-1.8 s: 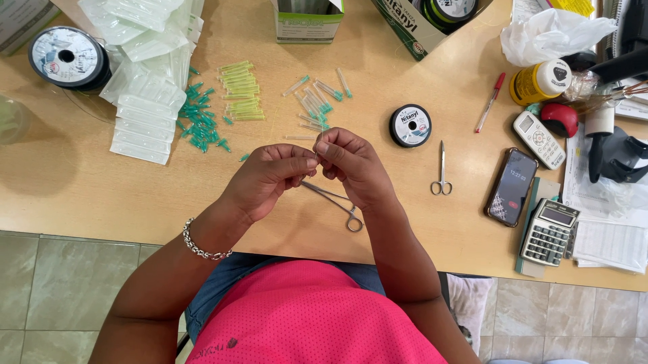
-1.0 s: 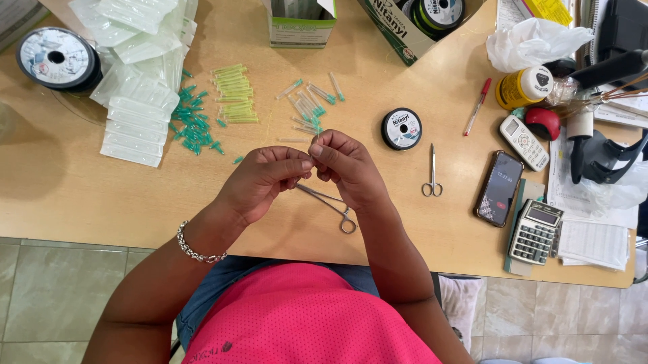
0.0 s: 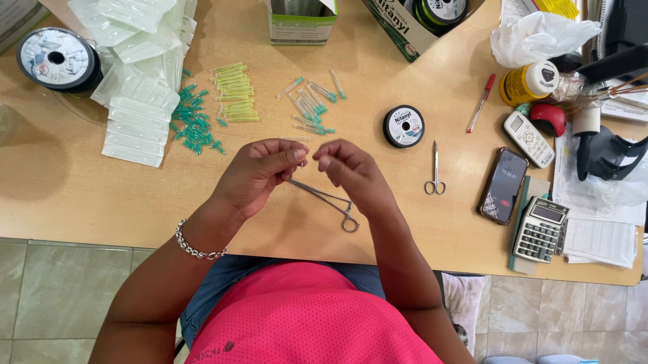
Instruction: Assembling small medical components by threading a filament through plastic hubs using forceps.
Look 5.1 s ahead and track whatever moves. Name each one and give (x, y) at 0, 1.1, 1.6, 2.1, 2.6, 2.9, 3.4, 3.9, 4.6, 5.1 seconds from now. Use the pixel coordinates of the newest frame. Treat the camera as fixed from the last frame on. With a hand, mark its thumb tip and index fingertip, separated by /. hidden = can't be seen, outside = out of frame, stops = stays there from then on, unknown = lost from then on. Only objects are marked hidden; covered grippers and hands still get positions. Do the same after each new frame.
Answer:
steel forceps: (325, 198) (338, 202) (336, 175) (332, 177) (332, 176) (330, 177) (332, 179) (333, 181) (329, 174) (331, 173)
fine needle with yellow filament: (309, 155) (299, 136) (327, 147) (329, 151) (326, 148) (324, 149) (324, 151) (311, 135) (324, 147) (323, 146)
left hand: (303, 153)/(305, 150) (295, 133)/(294, 127) (325, 146)/(323, 140) (326, 153)/(325, 150) (318, 154)/(321, 152) (316, 154)/(320, 152) (316, 153)/(318, 152) (306, 135)/(309, 131) (319, 151)/(321, 148) (318, 150)/(321, 144)
right hand: (324, 159)/(319, 157) (365, 227)/(366, 213) (356, 243)/(315, 214) (375, 237)/(316, 219) (371, 229)/(326, 225) (348, 225)/(330, 229) (371, 225)/(328, 229) (381, 238)/(321, 233) (385, 226)/(317, 229) (381, 223)/(330, 230)

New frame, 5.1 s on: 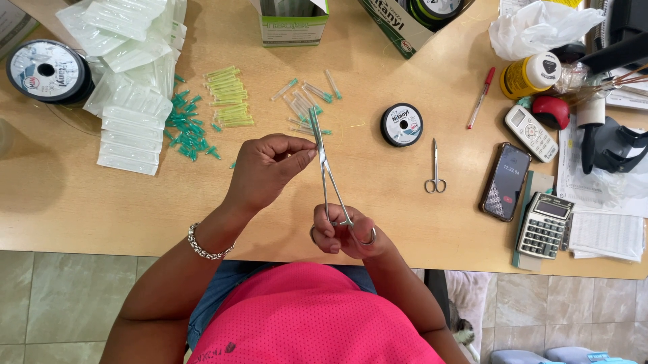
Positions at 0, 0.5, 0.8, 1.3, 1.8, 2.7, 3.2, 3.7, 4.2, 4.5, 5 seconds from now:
steel forceps: (327, 176) (327, 175) (328, 175) (327, 174) (326, 175) (329, 198) stops
fine needle with yellow filament: (318, 149) (318, 148) (318, 149) (317, 148) (316, 149) (305, 146) (300, 149) (302, 152) stops
left hand: (313, 153)/(316, 147) (311, 155)/(315, 148) (310, 155)/(316, 146) (311, 155)/(315, 146) (310, 154)/(315, 146) (302, 151)/(303, 138) (295, 154)/(299, 146) (296, 159)/(302, 153) stops
right hand: (380, 226)/(328, 233) (375, 218)/(334, 233) (376, 218)/(335, 232) (377, 214)/(332, 231) (375, 216)/(332, 232) (345, 257)/(335, 241) (351, 258)/(346, 240) (343, 250)/(345, 238) (330, 243)/(341, 238) stops

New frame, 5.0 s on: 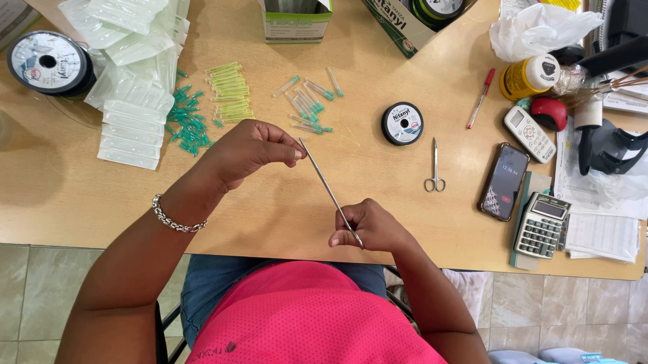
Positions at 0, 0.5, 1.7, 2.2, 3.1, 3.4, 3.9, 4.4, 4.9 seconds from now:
fine needle with yellow filament: (305, 154) (288, 144) (321, 145) (318, 141) (326, 149) (308, 136) (298, 139) (280, 102) (326, 151)
left hand: (301, 157)/(305, 151) (283, 150)/(291, 137) (317, 152)/(319, 151) (306, 136)/(312, 129) (314, 168)/(322, 156) (286, 134)/(292, 124) (288, 118)/(288, 100) (266, 101)/(264, 87) (318, 164)/(323, 156)
right hand: (329, 242)/(343, 237) (343, 237)/(356, 210) (329, 127)/(322, 133) (320, 139)/(313, 140) (329, 137)/(329, 132) (319, 139)/(318, 134) (308, 160)/(303, 155) (341, 153)/(350, 130) (330, 141)/(324, 143)

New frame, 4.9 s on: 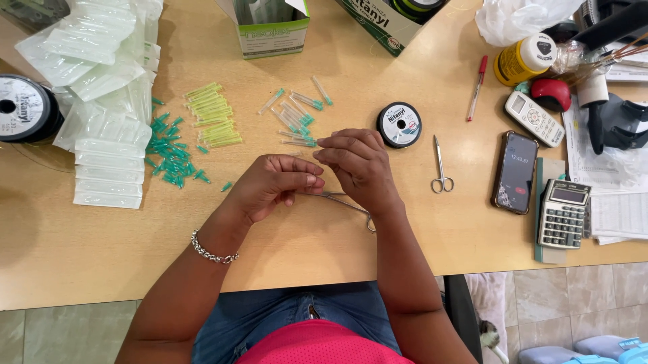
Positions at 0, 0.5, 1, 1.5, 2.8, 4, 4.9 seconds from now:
fine needle with yellow filament: (320, 167) (308, 156) (321, 164) (320, 161) (316, 151) (322, 163) (315, 153)
left hand: (313, 182)/(318, 172) (302, 157)/(303, 142) (312, 179)/(318, 167) (309, 173)/(317, 163) (300, 154)/(303, 140) (311, 175)/(319, 165) (306, 159)/(316, 152)

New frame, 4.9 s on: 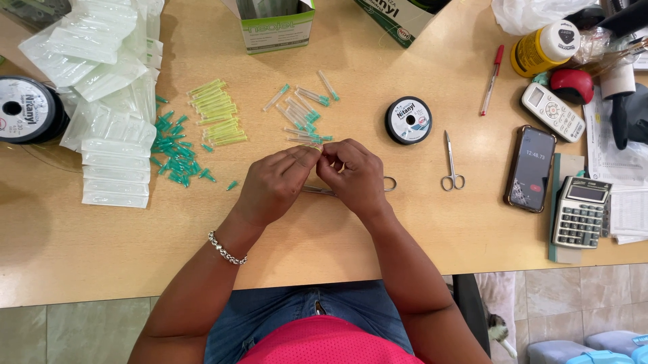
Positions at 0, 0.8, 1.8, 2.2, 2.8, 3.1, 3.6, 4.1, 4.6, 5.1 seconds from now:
fine needle with yellow filament: (321, 151) (321, 178) (320, 161) (313, 161) (308, 158) (308, 157) (325, 145) (318, 143) (318, 148) (318, 149)
left hand: (312, 158)/(323, 151) (317, 186)/(315, 156) (316, 167)/(314, 158) (310, 160)/(310, 159) (309, 163)/(310, 166) (309, 161)/(309, 158) (307, 155)/(304, 149) (298, 146)/(304, 141) (305, 149)/(312, 144) (306, 151)/(313, 147)
right hand: (322, 154)/(322, 155) (326, 178)/(311, 158) (324, 156)/(324, 157) (305, 176)/(320, 142) (309, 166)/(303, 151) (311, 162)/(308, 156) (349, 133)/(346, 137) (333, 143)/(332, 146) (328, 147)/(326, 149) (325, 148)/(324, 150)

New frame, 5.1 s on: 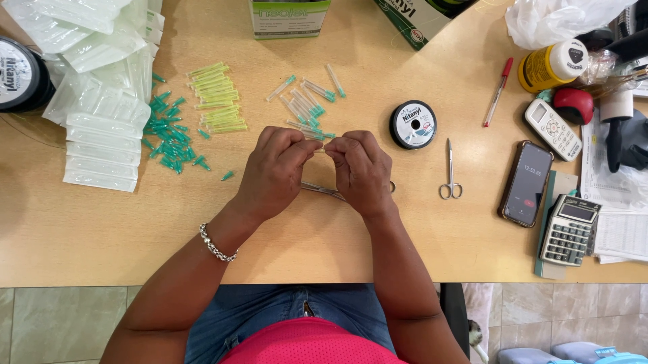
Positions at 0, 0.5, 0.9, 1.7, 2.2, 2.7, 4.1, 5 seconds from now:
fine needle with yellow filament: (322, 148) (319, 150) (320, 146) (321, 158) (322, 164) (318, 160) (328, 137) (322, 167)
clear needle cap with green hub: (280, 88) (280, 88) (280, 88) (280, 88) (280, 88) (280, 88) hidden (310, 168)
left hand: (309, 148)/(318, 144) (308, 149)/(316, 145) (305, 145)/(317, 142) (315, 159)/(316, 157) (317, 166)/(319, 162) (318, 157)/(327, 156) (290, 83)/(284, 80) (311, 171)/(323, 137)
right hand: (330, 147)/(328, 149) (323, 152)/(324, 148) (318, 164)/(337, 120) (317, 167)/(321, 146) (318, 170)/(322, 158) (316, 161)/(321, 149) (332, 139)/(329, 135) (325, 163)/(327, 159)

